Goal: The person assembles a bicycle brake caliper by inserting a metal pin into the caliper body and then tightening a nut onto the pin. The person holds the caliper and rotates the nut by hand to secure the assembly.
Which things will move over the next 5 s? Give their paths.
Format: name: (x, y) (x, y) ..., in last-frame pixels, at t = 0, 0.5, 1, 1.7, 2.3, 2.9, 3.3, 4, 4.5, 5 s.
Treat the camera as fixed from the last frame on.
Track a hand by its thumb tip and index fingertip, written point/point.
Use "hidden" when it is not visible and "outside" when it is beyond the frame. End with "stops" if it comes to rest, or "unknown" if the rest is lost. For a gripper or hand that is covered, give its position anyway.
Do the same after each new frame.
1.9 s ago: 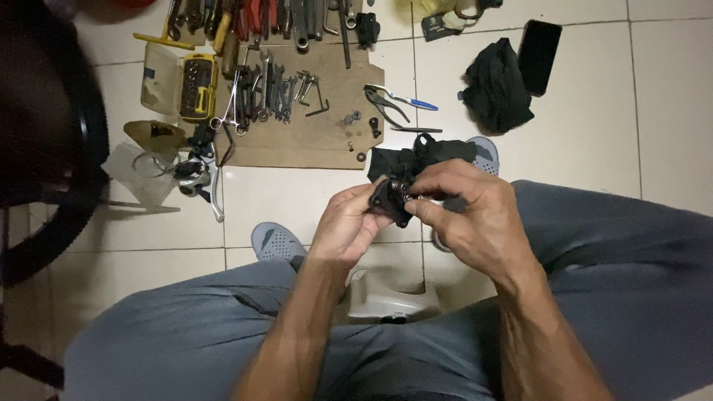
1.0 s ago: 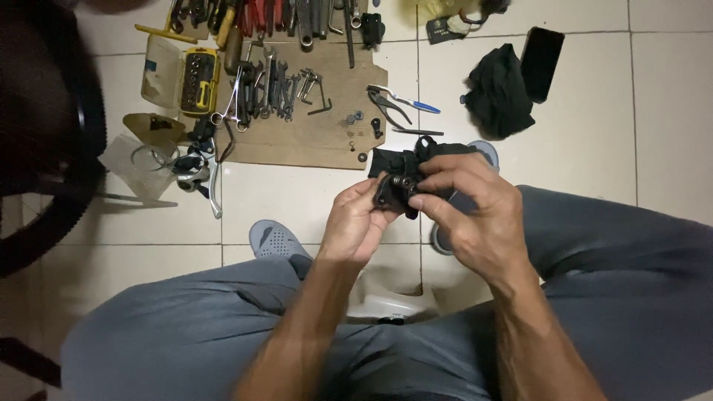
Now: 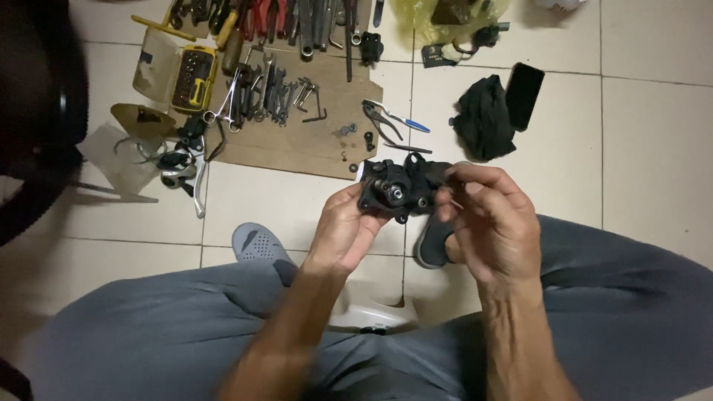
black brake caliper body: (392, 193) (391, 198) (391, 201) (391, 195) (392, 198) (389, 204) (391, 206) (389, 207) (397, 212) (397, 215)
small metal nut: (457, 187) (432, 193) (406, 200) (448, 188) (425, 198) (408, 203) (412, 203) (435, 199) (419, 210) (419, 213)
left hand: (377, 184)/(390, 179) (376, 185)/(389, 184) (378, 187)/(392, 191) (377, 187)/(391, 184) (379, 192)/(391, 187) (379, 191)/(390, 193) (381, 194)/(390, 194) (383, 198)/(392, 197) (383, 204)/(391, 202) (383, 206)/(392, 207)
right hand: (470, 184)/(460, 169) (418, 208)/(424, 194) (414, 205)/(411, 199) (445, 198)/(446, 174) (425, 209)/(433, 187) (414, 212)/(412, 200) (424, 209)/(417, 202) (443, 205)/(437, 189) (434, 208)/(427, 196) (432, 214)/(426, 200)

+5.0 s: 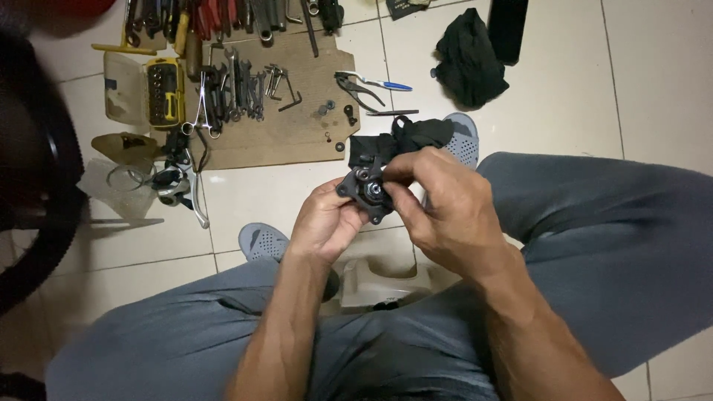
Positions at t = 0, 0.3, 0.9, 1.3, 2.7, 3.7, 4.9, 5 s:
black brake caliper body: (368, 192) (369, 192) (365, 191) (364, 188) (363, 185) (352, 186) (360, 188) (361, 188)
small metal nut: (377, 188) (376, 189) (376, 186) (374, 183) (372, 180) (361, 184) (371, 185) (372, 185)
left hand: (360, 184)/(369, 182) (359, 186)/(368, 183) (357, 182)/(366, 179) (350, 173)/(362, 176) (345, 171)/(362, 176) (345, 167)/(359, 169) (359, 178)/(368, 177) (357, 181)/(365, 177)
right hand: (393, 185)/(380, 173) (394, 187)/(381, 176) (396, 188)/(383, 179) (391, 185)/(377, 180) (377, 187)/(375, 177) (366, 191)/(369, 179) (377, 196)/(382, 178) (378, 194)/(384, 178)

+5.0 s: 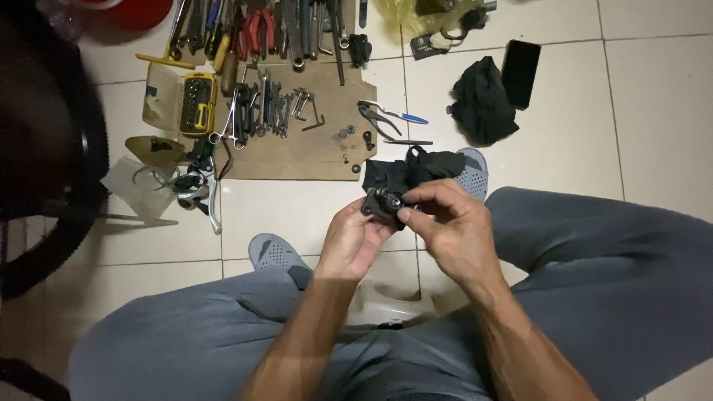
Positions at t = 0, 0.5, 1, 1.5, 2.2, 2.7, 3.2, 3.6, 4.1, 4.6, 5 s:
black brake caliper body: (384, 206) (384, 208) (384, 209) (384, 211) (386, 222) (400, 223) (400, 229) (397, 227) (398, 229) (393, 218) (394, 216)
small metal nut: (397, 203) (395, 203) (395, 205) (395, 204) (396, 222) (411, 220) (411, 224) (407, 225) (402, 221) stops
left hand: (379, 200)/(387, 197) (381, 201)/(388, 197) (381, 200)/(386, 197) (375, 198)/(384, 201) (373, 209)/(387, 214) (389, 211)/(397, 221) (391, 212)/(402, 223) (378, 204)/(397, 219) (401, 222)/(411, 222) (401, 221)/(405, 219) (405, 225)/(403, 216)
right hand: (401, 212)/(409, 198) (401, 208)/(408, 194) (400, 210)/(407, 196) (403, 210)/(405, 192) (401, 227)/(411, 210) (413, 227)/(420, 201) (412, 228)/(418, 208) (409, 227)/(417, 210) (402, 232)/(407, 218) (402, 225)/(403, 201) (407, 224)/(401, 195)

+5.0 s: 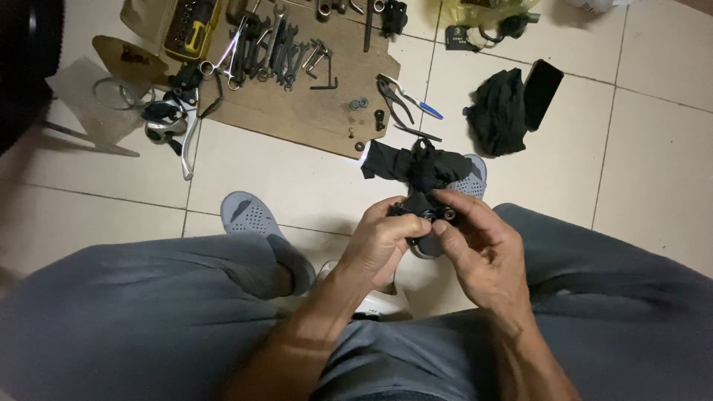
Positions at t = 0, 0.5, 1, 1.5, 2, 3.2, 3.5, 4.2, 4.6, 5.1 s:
black brake caliper body: (422, 214) (425, 218) (424, 221) (428, 221) (427, 219) (452, 220) (452, 218) (445, 219) stops
small metal nut: (428, 216) (428, 222) (427, 225) (432, 223) (429, 219) (455, 219) (456, 217) (448, 219) (443, 220) (442, 218)
left hand: (429, 225)/(427, 215) (430, 233)/(425, 221) (426, 237)/(426, 224) (429, 230)/(432, 219) (419, 226)/(424, 218) (428, 203)/(445, 207) (432, 200)/(444, 210) (434, 218)/(436, 212) (426, 220)/(430, 221) (429, 219)/(433, 216)
right hand: (439, 226)/(440, 194) (440, 232)/(441, 200) (437, 234)/(441, 204) (437, 232)/(446, 204) (441, 226)/(449, 200) (460, 219)/(467, 188) (461, 219)/(467, 188) (458, 220)/(473, 195) (453, 220)/(465, 196) (452, 221)/(463, 202)

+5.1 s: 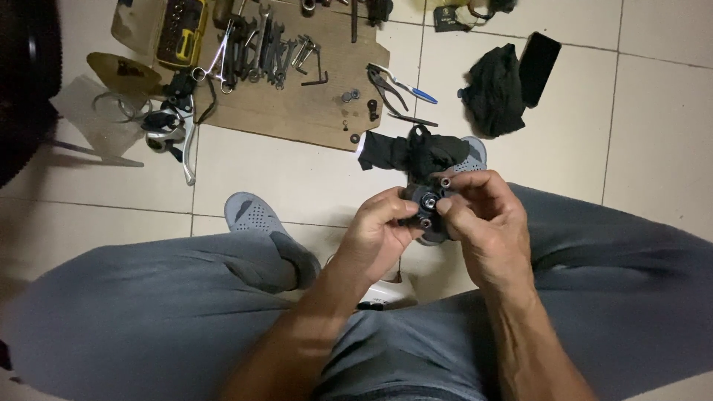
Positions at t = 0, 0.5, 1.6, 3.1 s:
left hand: (416, 205)/(421, 201) (426, 211)/(433, 205) (424, 217)/(429, 209) (420, 217)/(423, 217)
right hand: (439, 204)/(449, 185) (436, 207)/(446, 195) (437, 212)/(445, 196) (433, 211)/(438, 201)

